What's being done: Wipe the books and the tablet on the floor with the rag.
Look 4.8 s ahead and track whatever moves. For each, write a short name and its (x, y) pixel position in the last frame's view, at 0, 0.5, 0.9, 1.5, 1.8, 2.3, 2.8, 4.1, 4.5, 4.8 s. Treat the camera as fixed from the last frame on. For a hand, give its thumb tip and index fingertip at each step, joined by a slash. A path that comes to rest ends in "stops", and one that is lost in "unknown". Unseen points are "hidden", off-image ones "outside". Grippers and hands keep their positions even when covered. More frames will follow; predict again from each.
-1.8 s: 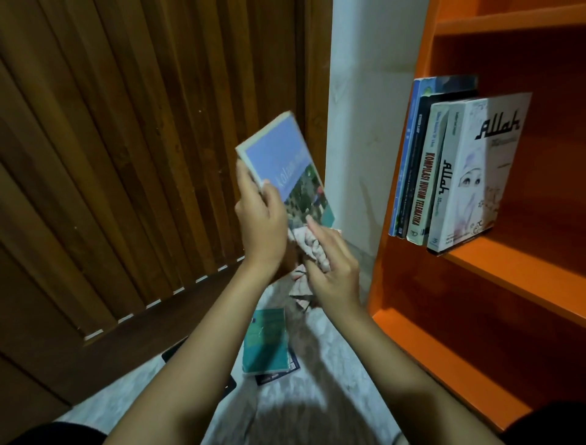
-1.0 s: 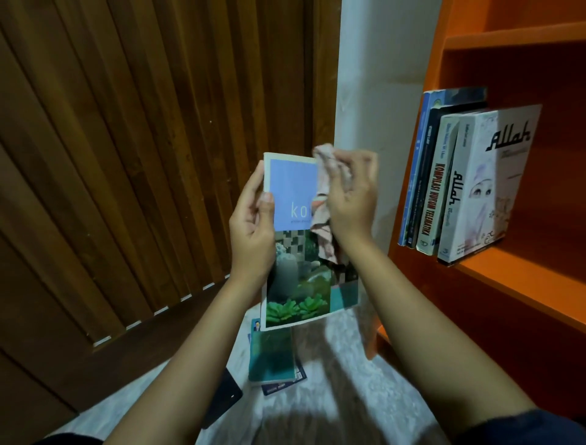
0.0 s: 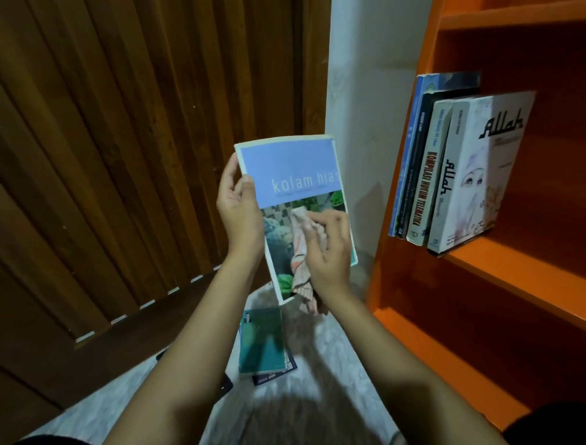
white and red striped rag: (301, 257) (279, 288) (352, 256) (542, 204) (533, 198) (502, 197) (499, 198) (346, 285) (304, 342) (292, 358)
lavender 'kolam hias' book: (293, 209) (262, 205) (293, 222) (504, 188) (519, 180) (488, 174) (487, 173) (492, 176) stops
left hand: (247, 178)/(238, 156) (202, 185)/(189, 166) (237, 169)/(230, 142) (450, 147)/(433, 99) (497, 154)/(484, 107) (476, 149)/(452, 108) (473, 150)/(451, 113) (298, 258)/(294, 245) (252, 329)/(248, 324) (245, 352)/(239, 343)
right hand: (307, 222)/(307, 217) (277, 261)/(275, 251) (356, 211)/(358, 198) outside (576, 148)/outside (521, 156)/(536, 135) (513, 160)/(526, 139) (330, 250)/(333, 249) (292, 320)/(295, 321) (279, 333)/(284, 328)

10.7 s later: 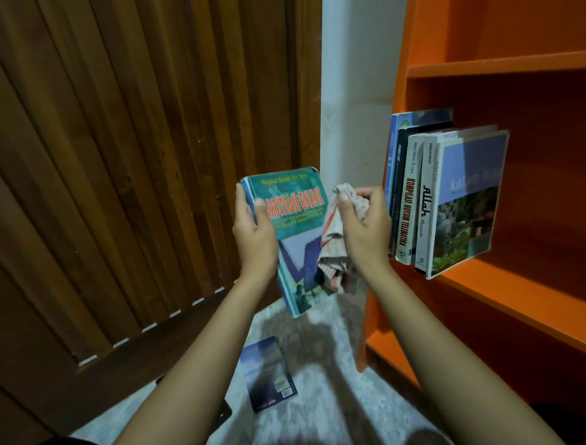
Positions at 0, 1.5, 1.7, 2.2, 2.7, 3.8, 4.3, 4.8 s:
white and red striped rag: (336, 239) (350, 276) (389, 246) (518, 239) (503, 216) (513, 229) (422, 273) (329, 366)
teal 'Arbitrase Online' book: (295, 237) (302, 237) (351, 236) (482, 228) (473, 203) (476, 209) stops
left hand: (258, 200)/(241, 182) (260, 197)/(258, 182) (312, 189)/(310, 168) (469, 201)/(456, 169) (477, 197)/(456, 157) (469, 194)/(463, 161) (357, 241)/(355, 226) (270, 339)/(270, 336)
right hand: (341, 193)/(348, 197) (353, 234)/(357, 225) (397, 197)/(402, 184) (551, 183)/(554, 174) (522, 169)/(532, 164) (524, 182)/(531, 172) (387, 221)/(389, 218) (306, 340)/(306, 337)

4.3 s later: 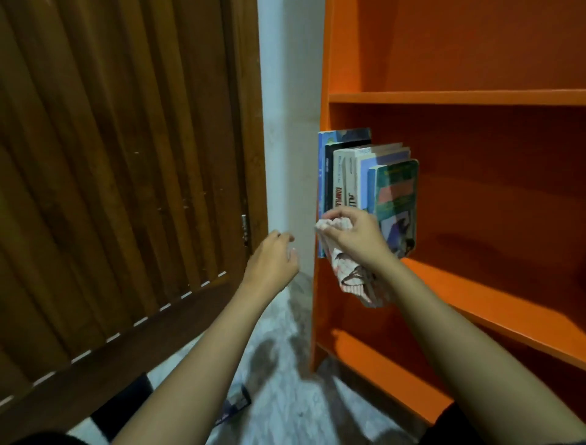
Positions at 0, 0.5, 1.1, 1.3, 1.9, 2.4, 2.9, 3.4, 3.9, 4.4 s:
white and red striped rag: (350, 268) (280, 368) (247, 417) (239, 420) (245, 407) (272, 352) (278, 322) (281, 296) (275, 287) (280, 278)
blue 'Sang Pemimpi' book: (233, 404) (233, 404) (219, 396) (218, 399) (218, 393) (235, 321) (249, 279) (248, 275) (253, 261) (245, 257)
left hand: (296, 243)/(294, 231) (221, 350)/(221, 347) (205, 408)/(202, 410) (204, 410)/(201, 410) (209, 399)/(205, 398) (211, 317)/(204, 305) (224, 276)/(213, 260) (222, 272)/(211, 256) (228, 259)/(218, 241) (217, 254)/(205, 235)
right hand: (319, 224)/(321, 222) (257, 345)/(257, 343) (239, 388)/(240, 387) (238, 387)/(240, 383) (230, 384)/(236, 376) (255, 324)/(262, 320) (276, 288)/(281, 291) (284, 253)/(293, 259) (270, 263)/(279, 255) (278, 256)/(291, 236)

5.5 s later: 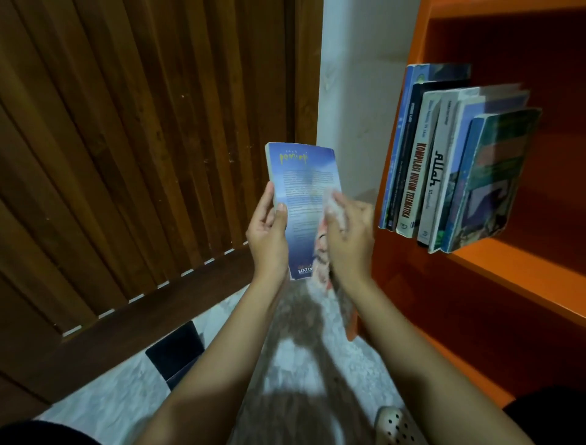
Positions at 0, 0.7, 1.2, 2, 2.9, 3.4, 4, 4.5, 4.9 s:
white and red striped rag: (323, 246) (357, 252) (356, 264) (315, 266) (323, 204) (335, 235) (314, 273) (333, 275) (442, 229)
blue 'Sang Pemimpi' book: (304, 209) (301, 196) (297, 202) (293, 192) (307, 241) (310, 233) (269, 211) (280, 222) (389, 228)
left hand: (285, 206)/(272, 184) (266, 195)/(258, 173) (261, 199)/(253, 178) (286, 186)/(266, 167) (274, 181)/(274, 163) (270, 176)/(264, 159) (212, 188)/(212, 177) (221, 178)/(208, 163) (349, 145)/(334, 107)
right hand: (331, 208)/(334, 188) (352, 208)/(351, 190) (335, 222)/(338, 198) (297, 248)/(302, 216) (324, 171)/(316, 152) (341, 202)/(338, 182) (311, 249)/(302, 229) (333, 236)/(328, 212) (442, 176)/(449, 151)

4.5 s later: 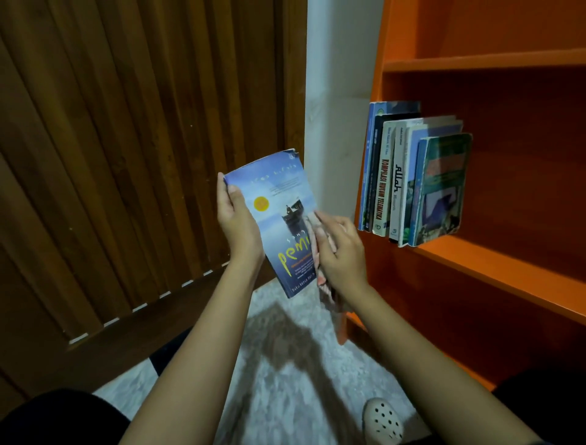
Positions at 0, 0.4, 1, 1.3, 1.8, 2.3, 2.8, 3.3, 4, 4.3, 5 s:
white and red striped rag: (320, 260) (400, 219) (479, 201) (469, 195) (458, 197) (466, 207) (462, 172) (280, 229) (243, 321) (242, 323) (254, 227)
blue 'Sang Pemimpi' book: (277, 220) (360, 217) (457, 192) (453, 189) (444, 189) (453, 186) (436, 190) (436, 190) hidden hidden hidden
black folding tablet-like stand: (168, 353) (168, 353) (168, 353) (168, 353) (168, 353) (168, 353) (168, 353) (168, 353) (189, 366) (199, 347) (205, 225)
left hand: (232, 185)/(220, 175) (327, 156)/(316, 131) (446, 159)/(439, 134) (443, 161)/(435, 136) (437, 162)/(433, 139) (440, 164)/(438, 137) (403, 147)/(402, 132) (237, 224)/(229, 215) (179, 343)/(186, 331) (183, 327)/(187, 310) (187, 224)/(179, 202)
right hand: (319, 228)/(315, 211) (396, 179)/(400, 162) (485, 169)/(491, 161) (477, 167)/(486, 155) (465, 171)/(473, 160) (473, 179)/(480, 173) (458, 140)/(465, 130) (261, 208)/(262, 202) (224, 303)/(227, 303) (228, 302)/(228, 304) (242, 205)/(239, 201)

